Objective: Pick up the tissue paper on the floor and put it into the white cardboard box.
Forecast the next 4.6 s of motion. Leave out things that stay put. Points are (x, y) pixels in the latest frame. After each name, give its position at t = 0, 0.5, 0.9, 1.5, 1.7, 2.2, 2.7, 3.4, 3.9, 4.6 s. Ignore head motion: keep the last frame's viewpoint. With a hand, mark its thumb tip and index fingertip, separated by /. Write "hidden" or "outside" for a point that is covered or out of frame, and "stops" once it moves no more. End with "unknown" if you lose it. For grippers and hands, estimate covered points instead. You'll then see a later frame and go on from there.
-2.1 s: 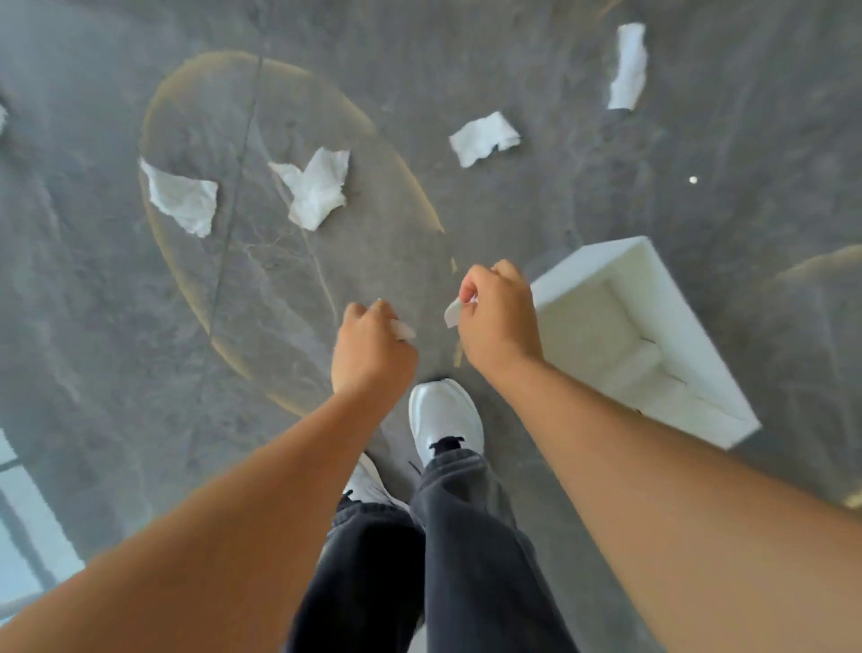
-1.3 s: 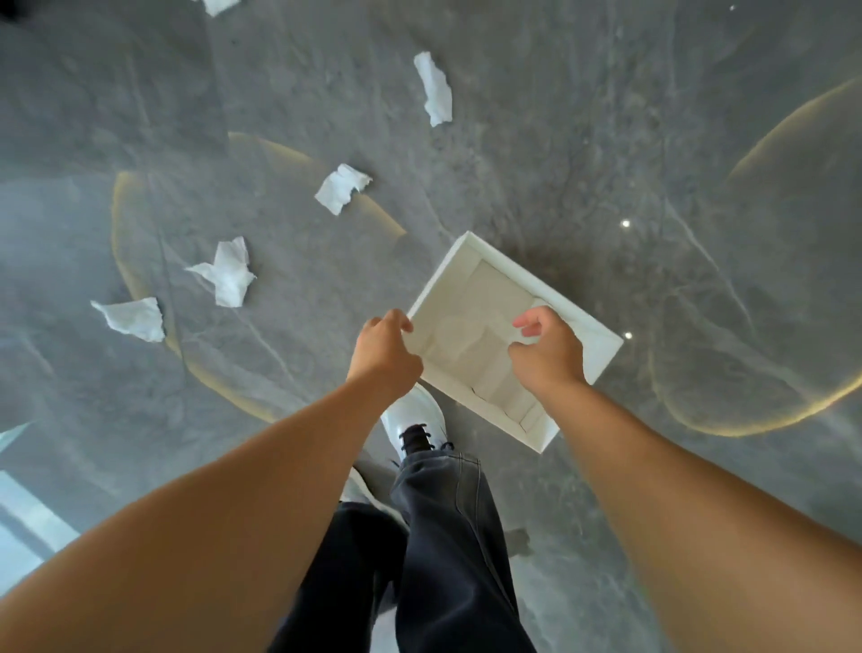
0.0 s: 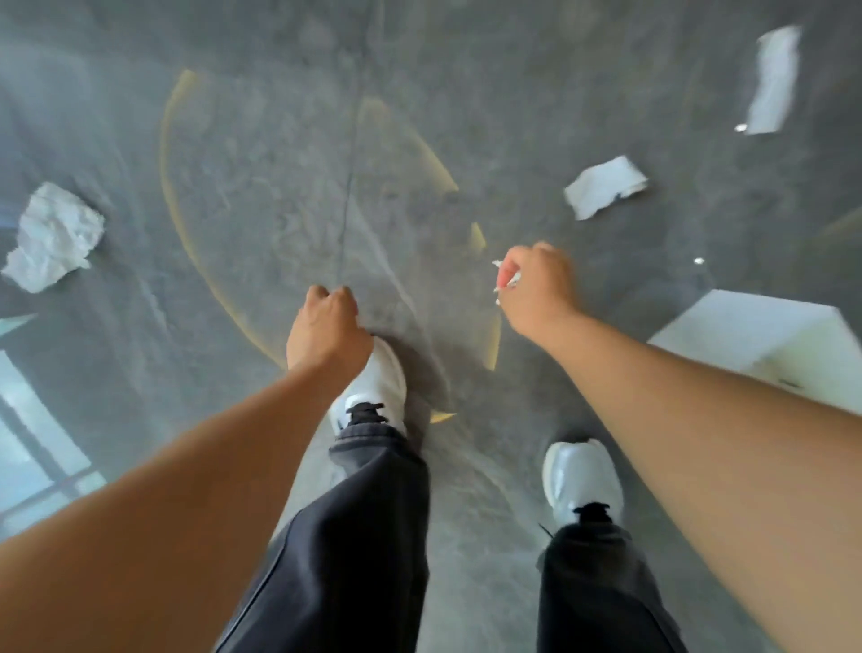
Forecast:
ragged white tissue: (506, 279) (703, 406) outside hidden hidden hidden hidden hidden hidden hidden
small white tissue: (605, 186) (605, 186) (605, 186) (605, 186) (605, 186) (613, 205) (726, 220) hidden hidden hidden
long white tissue: (773, 81) (773, 81) (773, 81) (773, 81) (773, 81) (763, 77) outside hidden hidden hidden
left hand: (349, 326)/(353, 310) (837, 457)/(838, 433) (832, 510)/(837, 436) outside/(847, 273) (735, 250)/(742, 197) (591, 212)/(607, 189) (718, 218)/(718, 199) outside (855, 467)/(845, 410) outside
right hand: (517, 285)/(501, 284) outside outside outside outside (749, 143)/(741, 108) outside/(847, 188) outside outside outside

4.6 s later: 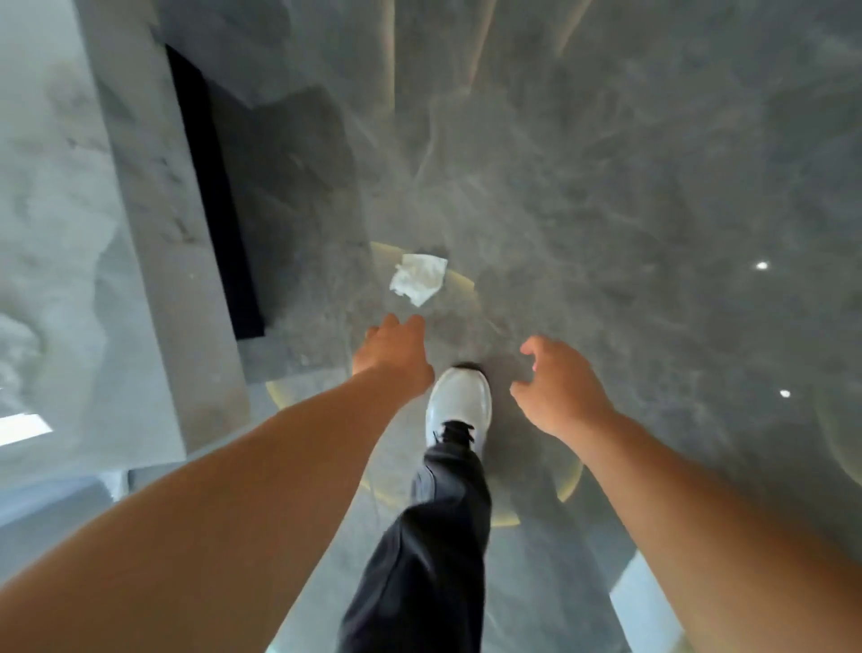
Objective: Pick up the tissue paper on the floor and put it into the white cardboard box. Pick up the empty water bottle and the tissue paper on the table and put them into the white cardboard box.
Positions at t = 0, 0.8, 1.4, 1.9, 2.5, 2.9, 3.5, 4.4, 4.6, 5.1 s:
roundish crumpled white tissue: (419, 277) (419, 277) (403, 275) (177, 381) outside (38, 405) (468, 438) outside hidden hidden
clear plastic water bottle: hidden hidden hidden outside outside outside (286, 437) (716, 622) (751, 638) (751, 638)
wrinkled white tissue: (13, 361) (13, 361) (13, 361) (13, 361) (16, 365) (18, 368) (466, 422) outside hidden hidden
left hand: (420, 366)/(418, 334) (383, 298)/(367, 271) (350, 305)/(332, 274) (92, 515)/(75, 449) outside outside (318, 539)/(238, 454) outside/(722, 628) outside/(702, 650) outside
right hand: (515, 380)/(522, 350) (430, 301)/(411, 273) (414, 288)/(407, 288) (205, 427)/(189, 437) outside (14, 406)/outside (495, 472)/(468, 470) outside outside outside

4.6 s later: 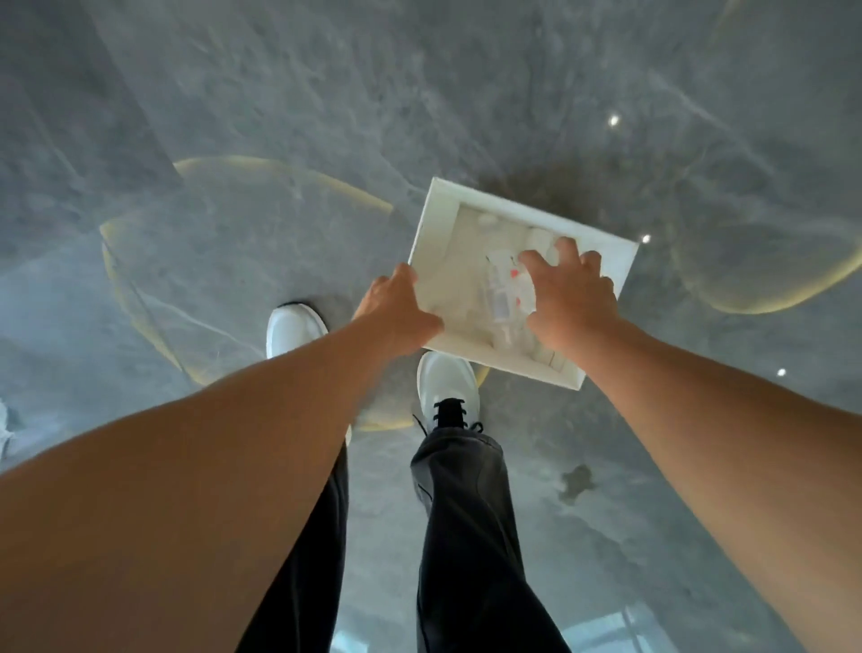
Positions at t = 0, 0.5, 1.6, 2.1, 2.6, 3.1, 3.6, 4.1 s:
large crumpled white tissue: outside outside outside outside outside (71, 458) (472, 361) (494, 257)
triangular white tissue: outside outside outside outside outside (211, 346) (527, 330) (561, 304)
left hand: (437, 321)/(417, 276) (98, 394)/(99, 355) outside outside outside (61, 472)/(72, 436) (452, 371)/(454, 346) (467, 346)/(457, 286)
right hand: (544, 313)/(525, 259) (195, 274)/(175, 245) outside outside outside (239, 401)/(225, 382) (533, 373)/(521, 350) (560, 379)/(551, 340)

